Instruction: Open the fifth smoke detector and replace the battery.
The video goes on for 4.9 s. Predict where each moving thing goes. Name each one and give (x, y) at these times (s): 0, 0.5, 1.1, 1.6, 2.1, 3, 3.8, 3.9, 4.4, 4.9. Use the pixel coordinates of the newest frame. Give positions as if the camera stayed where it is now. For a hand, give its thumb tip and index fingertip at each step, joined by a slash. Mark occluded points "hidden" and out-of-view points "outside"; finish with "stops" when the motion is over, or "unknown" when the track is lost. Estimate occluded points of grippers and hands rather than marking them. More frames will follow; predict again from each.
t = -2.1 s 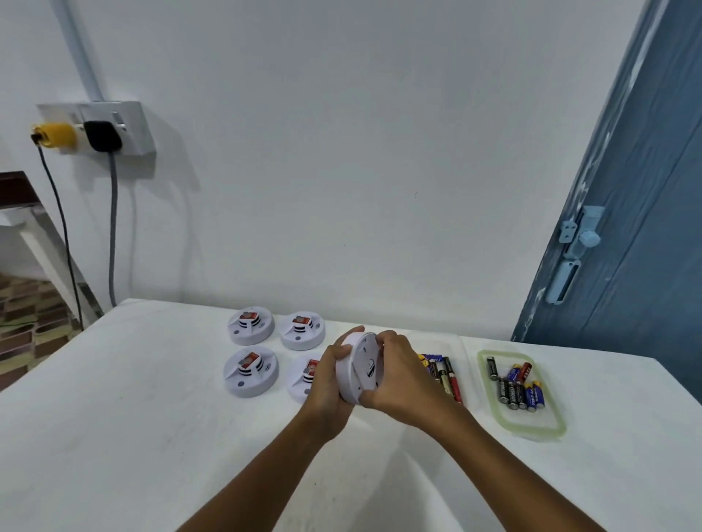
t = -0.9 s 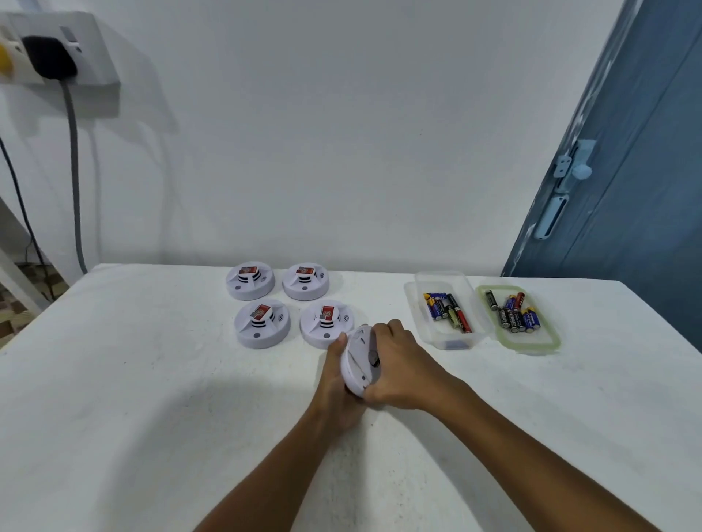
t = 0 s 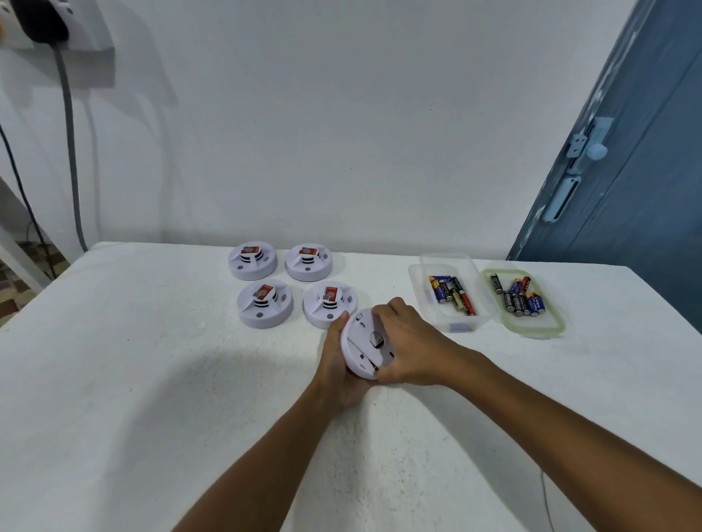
round white smoke detector: (364, 344) (368, 344) (371, 346) (369, 350) (354, 356) (302, 338) (541, 272) (537, 271) (538, 269) (531, 262)
white mounting plate: (373, 341) (375, 340) (379, 342) (388, 324) (392, 316) (333, 378) stops
blue and yellow battery: hidden hidden hidden (382, 366) (369, 370) (320, 354) (579, 279) (573, 279) (557, 277) (561, 265)
black battery: hidden hidden hidden (370, 360) (362, 362) (310, 345) (560, 275) (556, 274) (553, 270) (547, 264)
left hand: (350, 313)/(381, 314) (351, 313)/(377, 314) (352, 317)/(386, 321) (351, 313)/(393, 325) (334, 325)/(372, 331) (274, 310)/(321, 306) (525, 251)/(546, 245) (522, 250)/(540, 243) (527, 248)/(536, 241) (517, 245)/(533, 235)
right hand: (368, 373)/(372, 320) (372, 365)/(370, 317) (375, 370)/(388, 323) (387, 328)/(398, 310) (404, 311)/(397, 308) (366, 334)/(371, 333) (567, 288)/(558, 274) (562, 285)/(554, 274) (539, 280)/(546, 275) (544, 268)/(552, 265)

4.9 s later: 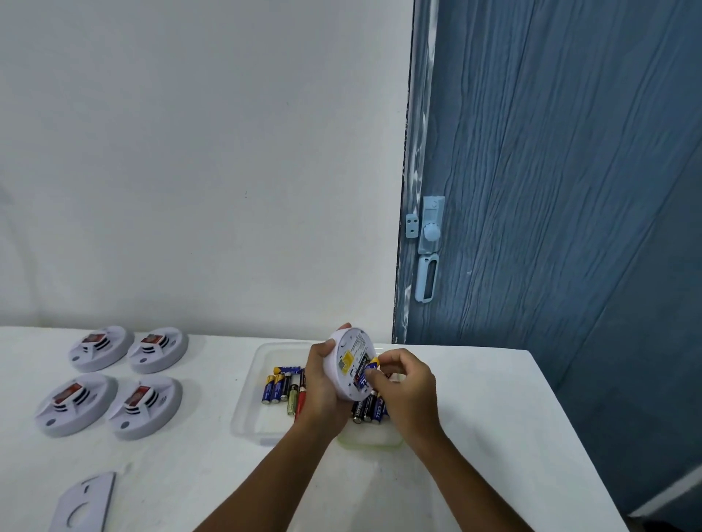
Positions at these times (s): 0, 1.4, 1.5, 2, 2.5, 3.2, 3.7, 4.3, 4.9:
round white smoke detector: (351, 364) (319, 355) (318, 354) (318, 353) (318, 350) (313, 349) (306, 356) (214, 366) (202, 364)
blue and yellow battery: (366, 373) (353, 425) stops
black battery: (359, 370) (328, 360) (327, 359) (327, 357) (326, 361) (373, 421) (369, 428) stops
gold and red battery: (293, 399) (293, 399) (293, 399) (293, 399) (293, 399) (293, 399) (293, 399) (293, 399) (279, 372)
left hand: (334, 344)/(357, 331) (300, 331)/(327, 323) (298, 331)/(325, 321) (295, 330)/(325, 319) (303, 327)/(331, 328) (296, 324)/(323, 324) (287, 329)/(315, 329) (189, 341)/(225, 337) (183, 337)/(215, 336)
right hand: (369, 370)/(378, 367) (351, 353)/(344, 348) (343, 354)/(339, 345) (321, 365)/(337, 336) (327, 370)/(321, 355) (365, 402)/(371, 400) (372, 384)/(371, 384) (296, 386)/(283, 381) (259, 393)/(271, 355)

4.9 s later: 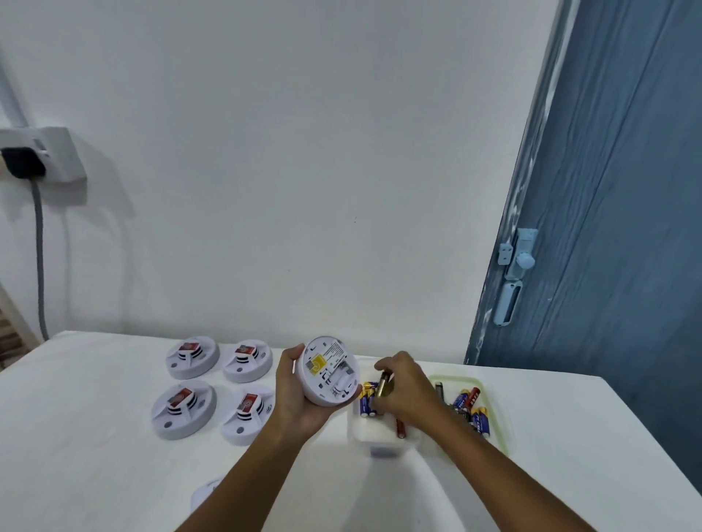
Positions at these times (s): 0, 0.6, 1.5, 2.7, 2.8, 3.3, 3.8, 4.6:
gold and red battery: (382, 385) (363, 368) (340, 376) (342, 378) (343, 378) (345, 383) (338, 377) (341, 377)
left hand: (310, 346)/(338, 346) (316, 339)/(348, 340) (305, 342)/(335, 340) (317, 341)/(344, 329) (318, 341)/(345, 330) (318, 341)/(348, 335) (310, 341)/(340, 334) (309, 343)/(342, 336)
right hand: (370, 403)/(374, 368) (372, 366)/(368, 351) (370, 382)/(353, 348) (367, 398)/(351, 374) (362, 406)/(349, 384) (348, 366)/(358, 347) (390, 378)/(379, 378) (369, 428)/(360, 423)

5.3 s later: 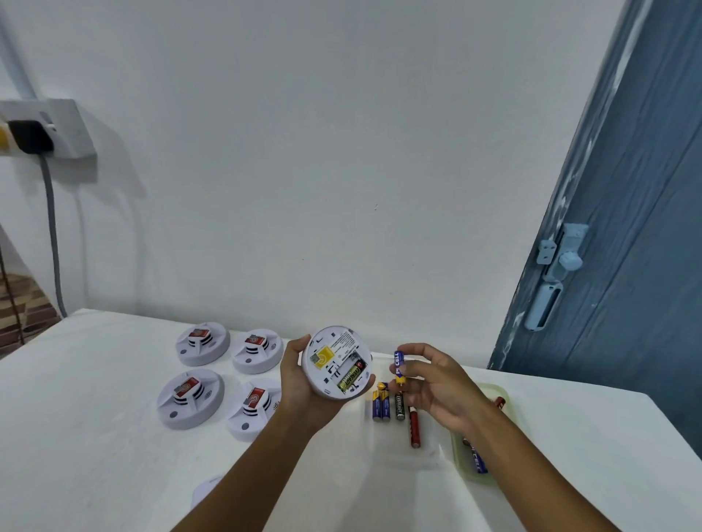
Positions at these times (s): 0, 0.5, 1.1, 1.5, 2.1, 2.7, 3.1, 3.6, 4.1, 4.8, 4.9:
round white smoke detector: (337, 362) (343, 363) (345, 363) (355, 357) (358, 373) (357, 385) (365, 394) (272, 430) (115, 498) (131, 503) (127, 505)
white mounting plate: (205, 490) (205, 490) (205, 490) (205, 490) (205, 490) (205, 490) (205, 490) (205, 490) (203, 525) (178, 481) (144, 486)
gold and red battery: (351, 375) (355, 381) (366, 372) (374, 366) (373, 390) (372, 405) (380, 415) (289, 448) (133, 511) (145, 524) (138, 531)
blue and yellow battery: (399, 365) (358, 364) (360, 370) (366, 362) (364, 383) (363, 395) (370, 405) (282, 437) (127, 501) (141, 512) (135, 517)
left hand: (316, 337)/(350, 333) (323, 336)/(359, 337) (325, 338)/(362, 341) (334, 335)/(372, 332) (334, 345)/(377, 348) (334, 356)/(379, 361) (343, 367)/(388, 371) (243, 404)/(296, 389) (77, 482)/(161, 444) (93, 465)/(166, 459) (94, 464)/(167, 458)
right hand: (396, 370)/(394, 351) (358, 369)/(360, 369) (353, 384)/(359, 363) (354, 378)/(395, 327) (368, 367)/(375, 358) (363, 383)/(373, 368) (373, 390)/(379, 375) (347, 413)/(347, 397) outside/(222, 491) (155, 531)/(189, 490) outside/(160, 448)

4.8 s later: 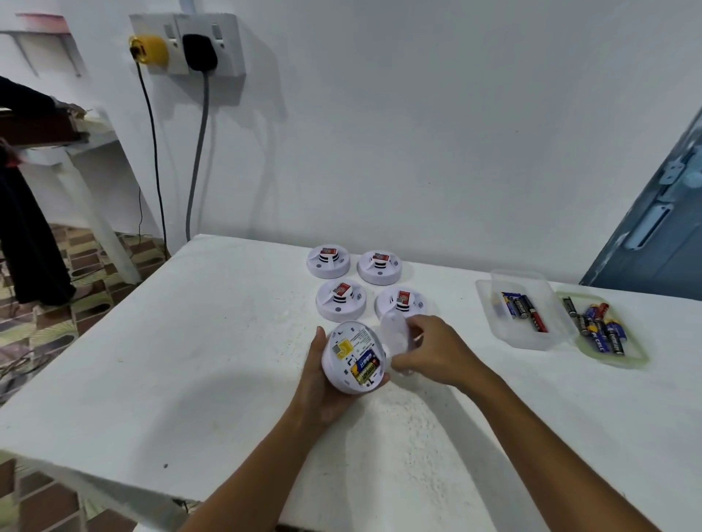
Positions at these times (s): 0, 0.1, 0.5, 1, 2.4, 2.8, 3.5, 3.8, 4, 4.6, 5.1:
white mounting plate: (396, 339) (375, 340) (359, 354) (360, 355) (358, 356) (356, 354) (353, 357) (354, 358) (355, 358) stops
left hand: (323, 328)/(367, 330) (323, 328)/(371, 328) (324, 328)/(374, 335) (343, 341)/(378, 342) (334, 329)/(373, 335) (339, 326)/(372, 337) (333, 335)/(365, 341) (344, 332)/(370, 341) (343, 344)/(370, 340) (334, 329)/(374, 337) (338, 332)/(372, 341)
right hand: (392, 369)/(402, 347) (373, 372)/(374, 317) (353, 380)/(348, 321) (356, 380)/(352, 326) (356, 361)/(362, 329) (342, 364)/(357, 336) (340, 368)/(357, 344) (340, 366)/(360, 339) (340, 366)/(361, 331) (346, 373)/(354, 329) (344, 381)/(358, 332)

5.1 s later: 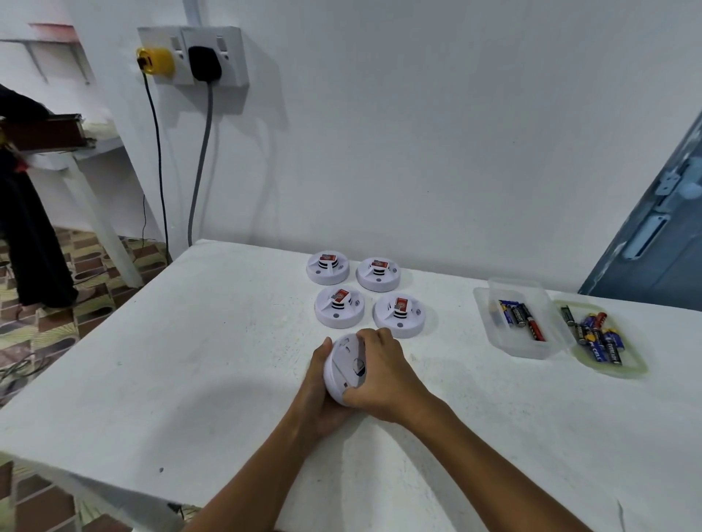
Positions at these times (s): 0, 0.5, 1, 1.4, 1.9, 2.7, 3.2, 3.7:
round white smoke detector: (348, 370) (352, 370) (352, 369) (349, 368) (346, 367) (350, 366) (358, 361) (360, 363)
white mounting plate: (355, 366) (359, 366) (359, 366) (357, 365) (353, 363) (357, 363) (368, 359) (367, 357)
left hand: (335, 338)/(368, 347) (341, 338)/(374, 351) (340, 338)/(373, 352) (331, 337)/(371, 348) (341, 338)/(363, 346) (330, 337)/(370, 345) (340, 336)/(368, 341) (350, 346)/(372, 339)
right hand: (340, 387)/(354, 338) (344, 390)/(358, 343) (345, 393)/(359, 343) (349, 398)/(354, 333) (348, 389)/(352, 348) (344, 383)/(352, 339) (353, 394)/(363, 314) (348, 377)/(368, 326)

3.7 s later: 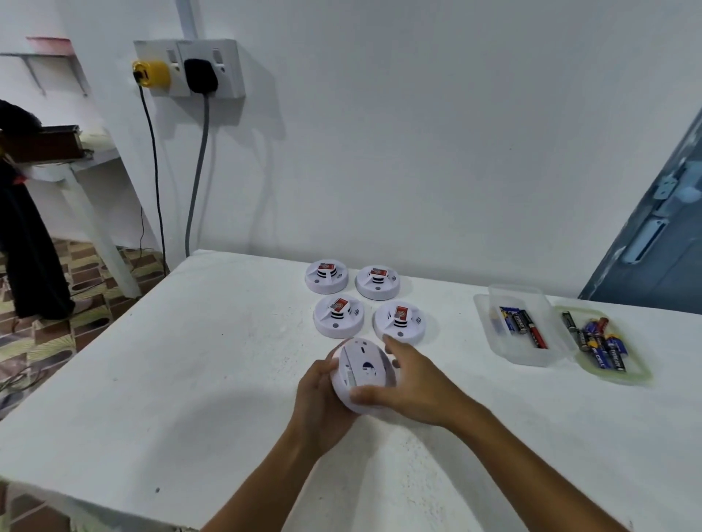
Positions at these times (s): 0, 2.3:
right hand: (348, 391)/(368, 337) (375, 408)/(366, 357)

